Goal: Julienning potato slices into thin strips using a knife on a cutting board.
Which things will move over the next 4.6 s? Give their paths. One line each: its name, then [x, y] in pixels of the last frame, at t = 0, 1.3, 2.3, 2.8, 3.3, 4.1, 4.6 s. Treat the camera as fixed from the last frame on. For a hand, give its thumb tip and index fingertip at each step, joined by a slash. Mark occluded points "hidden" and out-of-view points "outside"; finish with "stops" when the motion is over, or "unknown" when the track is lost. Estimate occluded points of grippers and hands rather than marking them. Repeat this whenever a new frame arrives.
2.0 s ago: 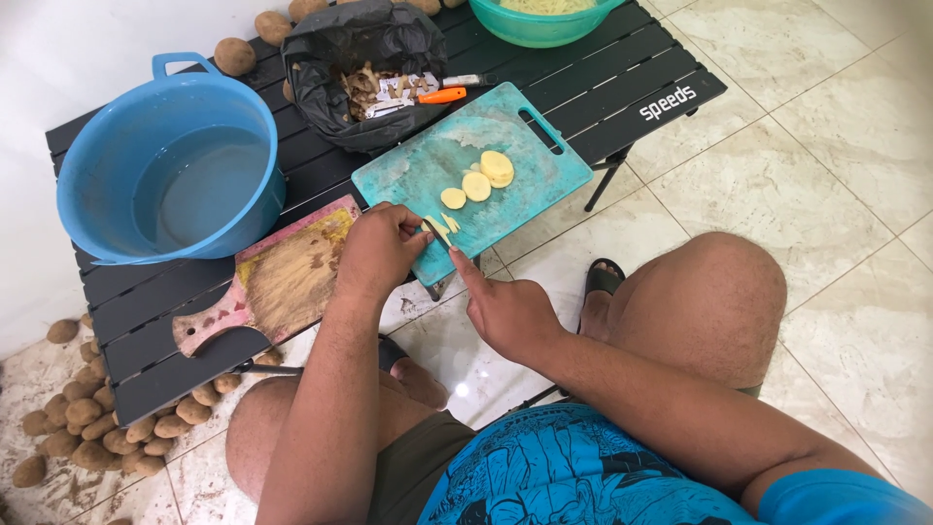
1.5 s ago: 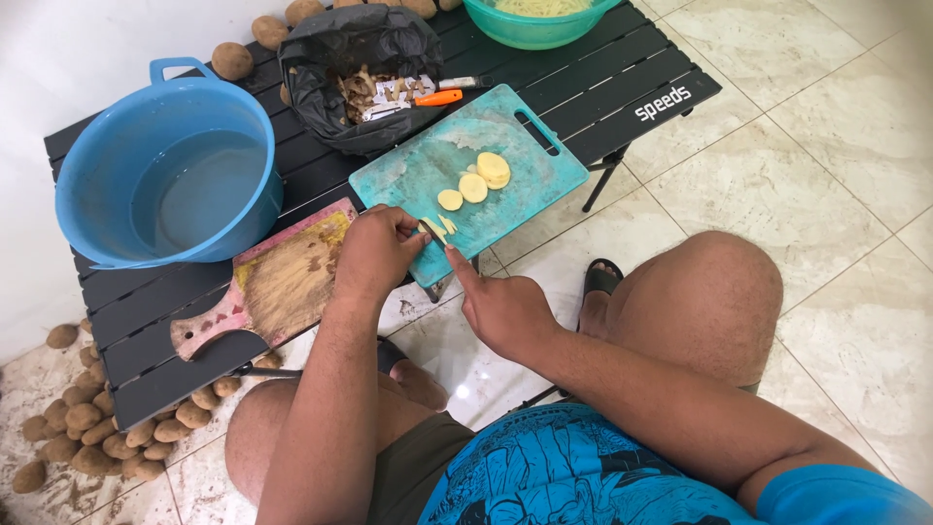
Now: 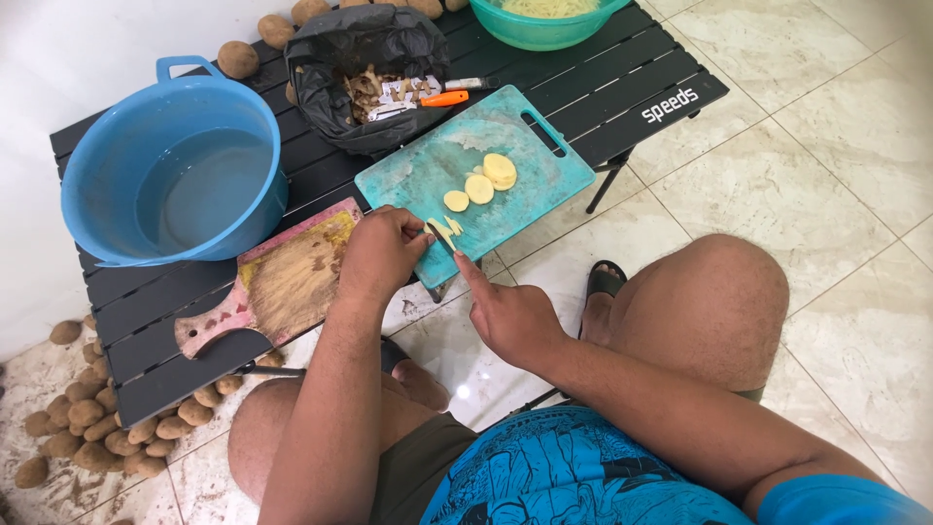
small knife with pale orange handle: [449, 246] [453, 251] [441, 241] [436, 226] [446, 245] [444, 245] [434, 234]
left hand: [423, 244]/[417, 232] [422, 242]/[417, 231] [417, 241]/[414, 232] [417, 239]/[416, 232] [413, 239]/[412, 230] [416, 238]/[414, 227] [413, 239]/[406, 216]
right hand: [484, 300]/[467, 256] [485, 302]/[465, 258] [478, 289]/[455, 249] [466, 275]/[450, 233] [479, 291]/[456, 250] [482, 290]/[455, 252] [464, 270]/[447, 237]

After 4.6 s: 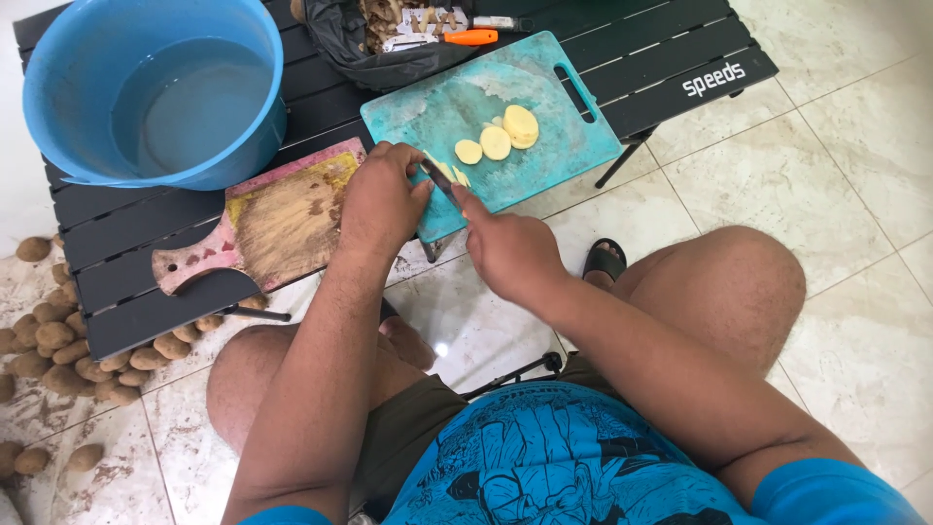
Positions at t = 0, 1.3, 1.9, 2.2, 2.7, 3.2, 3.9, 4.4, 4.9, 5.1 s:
small knife with pale orange handle: [446, 185] [469, 184] [541, 169] [547, 170] [511, 170] [532, 169] [474, 177] [484, 171] [480, 182] [473, 200]
small round potato slice: [468, 152] [468, 152] [468, 152] [478, 157] [409, 151] [403, 148] [396, 150] [422, 170] [422, 184] [423, 188]
bunch of thin potato strips: [452, 174] [452, 174] [452, 174] [452, 174] [452, 174] [452, 174] [452, 174] [437, 146] [434, 157] [434, 157]
left hand: [423, 187]/[418, 161] [460, 211]/[457, 178] [464, 193]/[459, 162] [464, 180]/[468, 159] [402, 177]/[397, 159] [396, 177]/[390, 157] [390, 175]/[385, 153] [416, 200]/[414, 164] [406, 198]/[404, 192] [411, 219]/[414, 195]
right hand: [474, 230]/[460, 191] [486, 193]/[469, 175] [563, 170]/[544, 177] [573, 165]/[562, 185] [528, 165]/[516, 173] [552, 172]/[539, 166] [489, 177]/[483, 182] [500, 182]/[496, 173] [502, 193]/[493, 186] [497, 215]/[478, 196]

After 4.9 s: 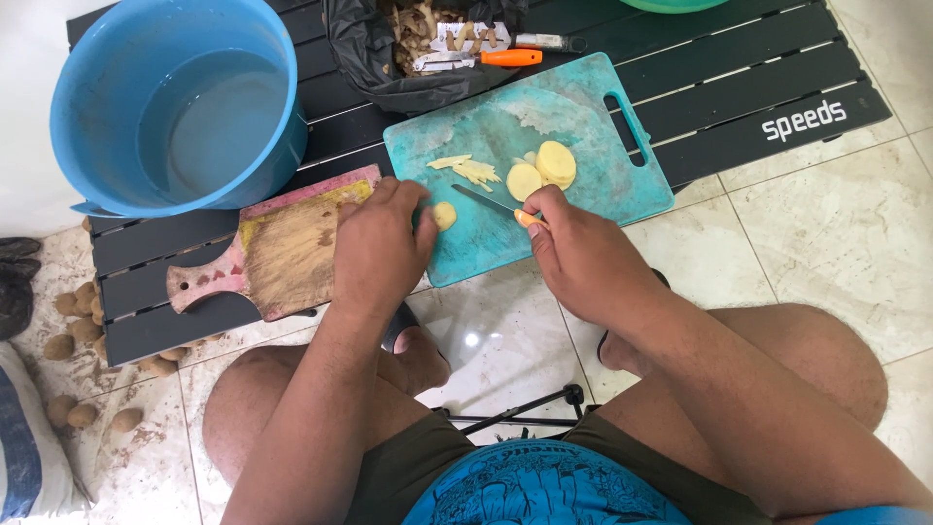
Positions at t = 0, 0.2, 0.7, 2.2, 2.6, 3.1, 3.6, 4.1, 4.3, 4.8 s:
small knife with pale orange handle: [512, 213] [502, 232] [479, 226] [467, 220] [467, 222] [465, 219] [465, 222] [465, 221] [461, 221] [469, 213]
left hand: [429, 218]/[429, 208] [433, 242]/[439, 213] [460, 236]/[443, 214] [451, 237]/[443, 219] stops
right hand: [535, 230]/[527, 216] [526, 255]/[509, 225] [517, 272]/[496, 226] [502, 274]/[483, 230] [500, 279]/[483, 231] [495, 276]/[479, 230] [498, 281]/[478, 228] [496, 283]/[477, 229] [491, 280]/[474, 229] [498, 271]/[481, 223]

